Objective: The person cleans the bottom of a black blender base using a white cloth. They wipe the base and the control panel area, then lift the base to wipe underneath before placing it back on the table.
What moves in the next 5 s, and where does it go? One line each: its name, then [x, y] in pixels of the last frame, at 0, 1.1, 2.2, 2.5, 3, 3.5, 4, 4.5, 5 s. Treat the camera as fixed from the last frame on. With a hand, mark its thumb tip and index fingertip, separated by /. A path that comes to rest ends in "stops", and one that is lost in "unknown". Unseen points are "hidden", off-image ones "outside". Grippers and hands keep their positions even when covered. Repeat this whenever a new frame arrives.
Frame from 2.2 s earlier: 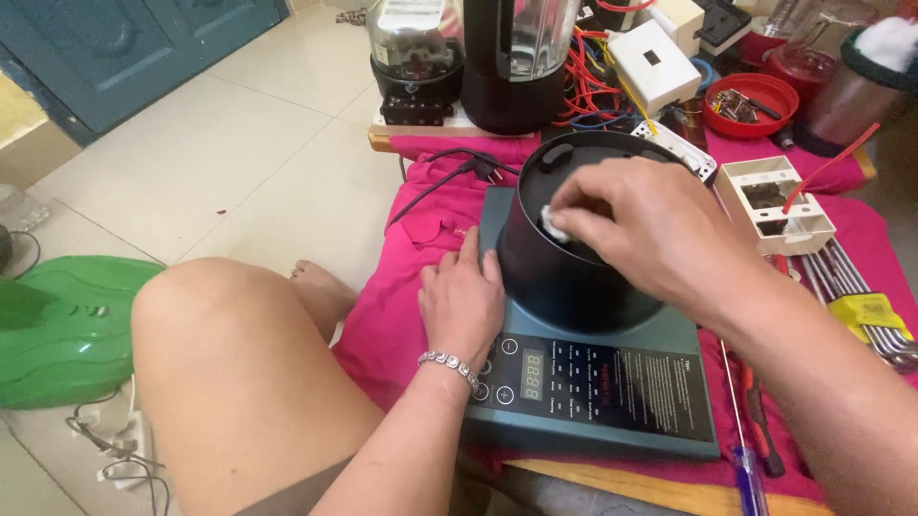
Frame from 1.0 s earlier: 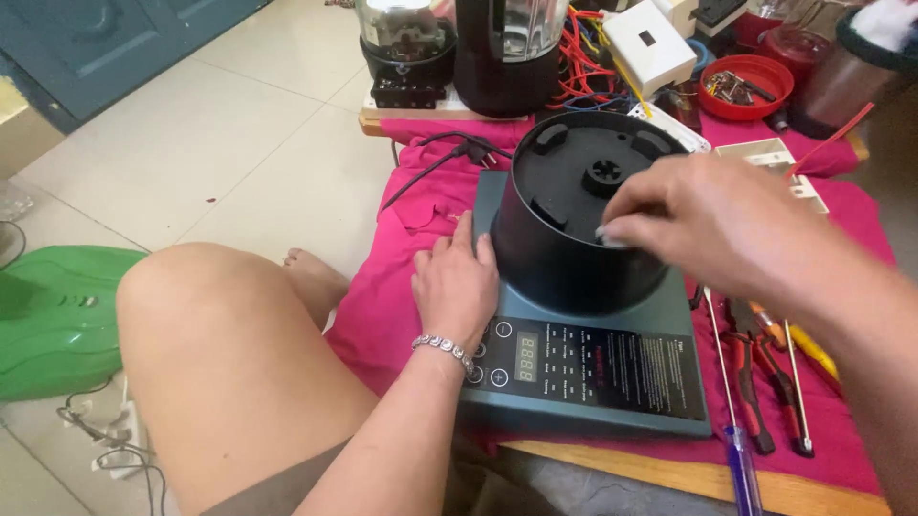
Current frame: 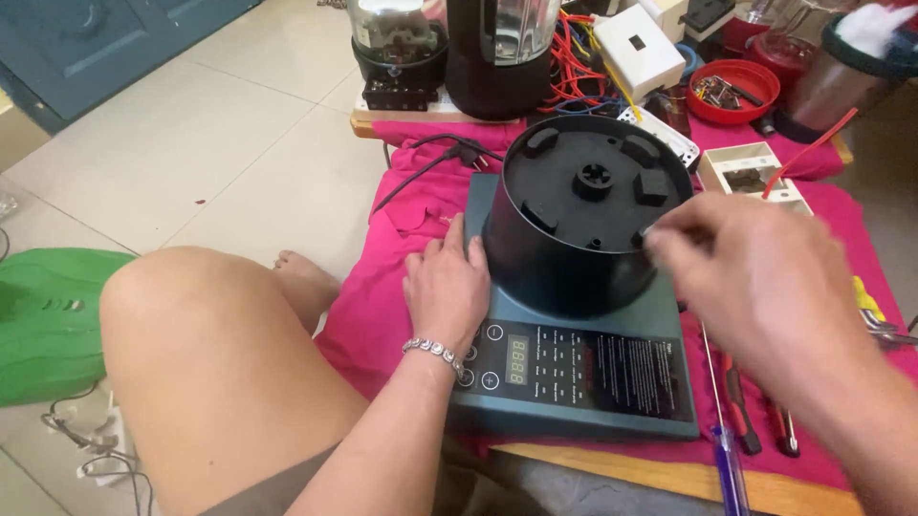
small white cloth wad: [648, 234] [672, 205] [675, 175] [676, 166] [615, 198] [629, 166] [624, 129] hidden hidden
right hand: [668, 242]/[669, 247] [688, 196]/[688, 197] [606, 215]/[599, 215] [681, 164]/[689, 163] [622, 200]/[625, 200] [657, 164]/[663, 161] [634, 122]/[643, 111] [578, 124]/[576, 109] [612, 129]/[617, 119]

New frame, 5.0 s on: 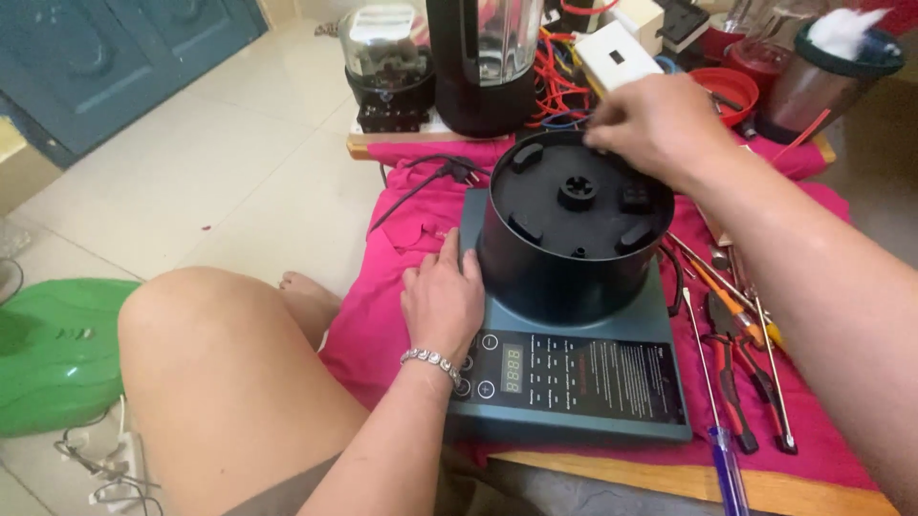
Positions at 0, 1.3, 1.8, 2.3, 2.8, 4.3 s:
small white cloth wad: hidden [637, 138] [615, 148] [613, 145] [659, 163] [652, 193]
right hand: [596, 139]/[601, 128] [642, 149]/[643, 137] [622, 143]/[622, 134] [624, 141]/[621, 129] [672, 160]/[673, 156] [664, 179]/[664, 167]

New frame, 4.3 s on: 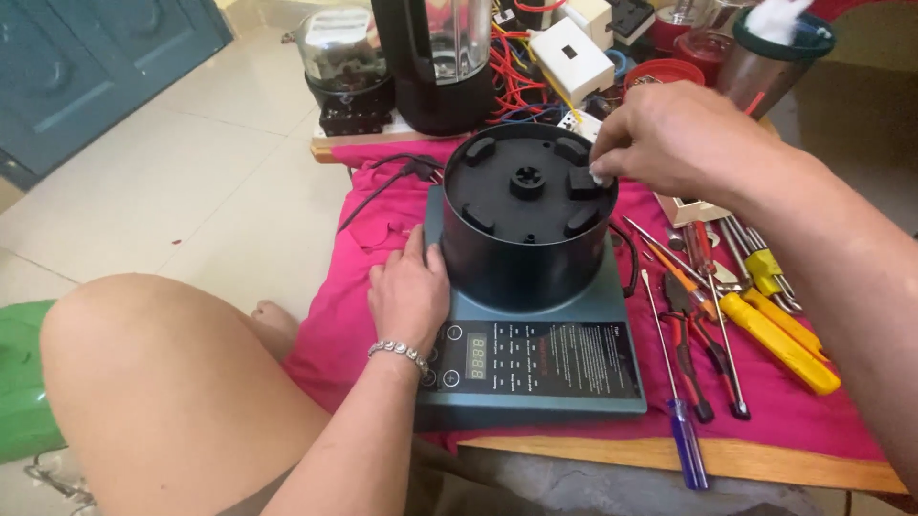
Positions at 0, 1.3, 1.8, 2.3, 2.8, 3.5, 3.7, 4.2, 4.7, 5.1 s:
small white cloth wad: [598, 176] [559, 193] [557, 202] [597, 164] [594, 154] [576, 234] [620, 211] [596, 227] [566, 190] [603, 214]
left hand: [435, 248]/[419, 228] [435, 246]/[420, 227] [434, 247]/[418, 228] [436, 248]/[419, 229] [434, 250]/[417, 229] [436, 247]/[420, 229] [436, 245]/[421, 227] [433, 253]/[425, 221] [460, 253]/[430, 217] [514, 273]/[425, 216]
right hand: [607, 161]/[607, 151] [570, 192]/[565, 188] [566, 194]/[561, 194] [609, 162]/[612, 157] [608, 153]/[613, 150] [587, 262]/[592, 233] [635, 228]/[635, 207] [605, 241]/[602, 231] [592, 198]/[591, 190] [604, 214]/[606, 222]

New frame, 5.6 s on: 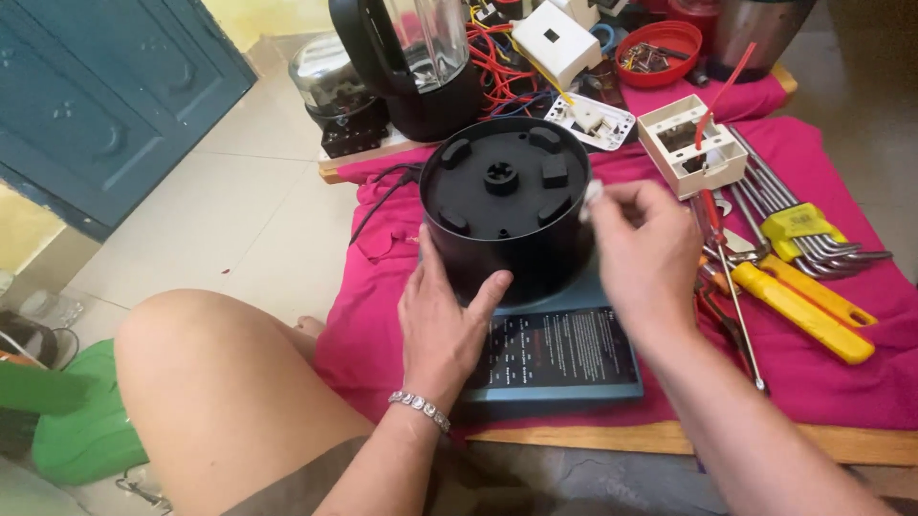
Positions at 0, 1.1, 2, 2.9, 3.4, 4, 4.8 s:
small white cloth wad: [591, 196] hidden hidden [594, 266] hidden hidden [420, 279]
left hand: [508, 273]/[421, 229] [513, 273]/[423, 227] [514, 269]/[425, 224] [510, 275]/[424, 231] [338, 270]/[362, 254] [327, 280]/[385, 271] [326, 286]/[381, 276]
right hand: [593, 202]/[592, 204] [600, 192]/[596, 176] [599, 162]/[599, 155] [601, 273]/[604, 269] [459, 298]/[463, 295] [425, 265]/[434, 268] [442, 301]/[443, 283]

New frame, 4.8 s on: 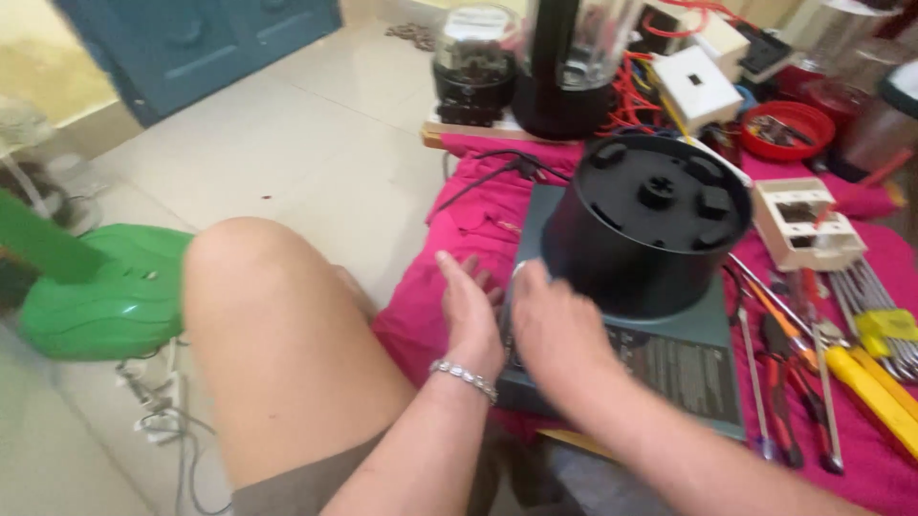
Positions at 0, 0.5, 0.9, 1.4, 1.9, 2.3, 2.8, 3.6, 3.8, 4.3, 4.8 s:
small white cloth wad: [518, 269] [513, 287] hidden hidden hidden [642, 342] [614, 350] [548, 320] [543, 323] [577, 330] [534, 321]
left hand: [434, 247]/[472, 254] [439, 251]/[474, 257] [447, 247]/[479, 257] [441, 247]/[482, 255] [464, 246]/[493, 253] [533, 294]/[506, 254] [526, 289]/[518, 266] [524, 286]/[509, 265] [520, 283]/[506, 263] [513, 286]/[507, 268] [475, 258]/[505, 263]
right hand: [536, 299]/[538, 281] [528, 320]/[523, 300] [525, 286]/[526, 275] [522, 254]/[532, 259] [547, 288]/[550, 282] [649, 357]/[646, 344] [615, 368]/[618, 360] [548, 348]/[550, 335] [557, 347]/[554, 323] [589, 366]/[582, 340] [539, 349]/[531, 323]

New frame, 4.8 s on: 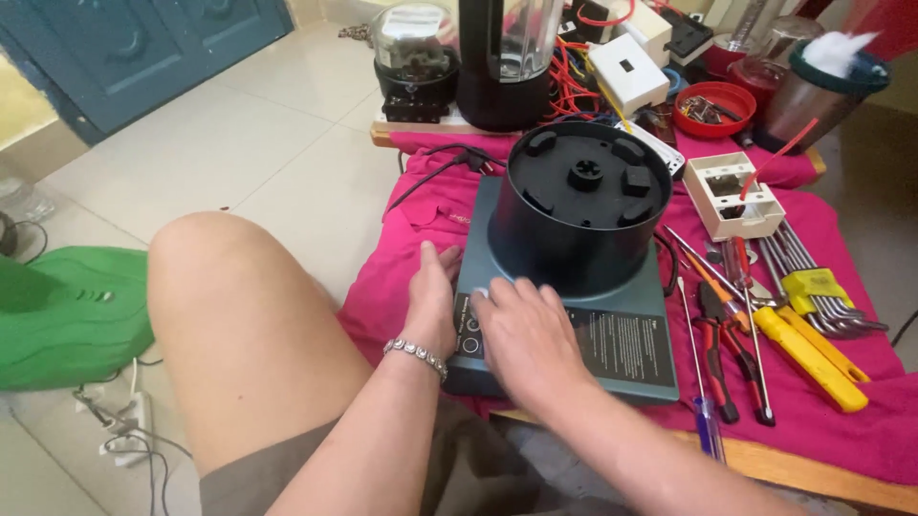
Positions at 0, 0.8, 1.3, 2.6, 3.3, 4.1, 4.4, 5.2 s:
small white cloth wad: [480, 294] [460, 300] [451, 321] [455, 352] [448, 348] [561, 371] [657, 380] [726, 372]
left hand: [421, 239]/[454, 242] [401, 239]/[447, 240] [380, 248]/[433, 241] [465, 272]/[469, 251] stops
right hand: [488, 319]/[479, 296] [476, 317]/[469, 307] [470, 334]/[454, 312] [472, 378]/[457, 353] [466, 378]/[449, 350] [583, 415]/[557, 355] [668, 420]/[653, 367] [742, 403]/[727, 370]

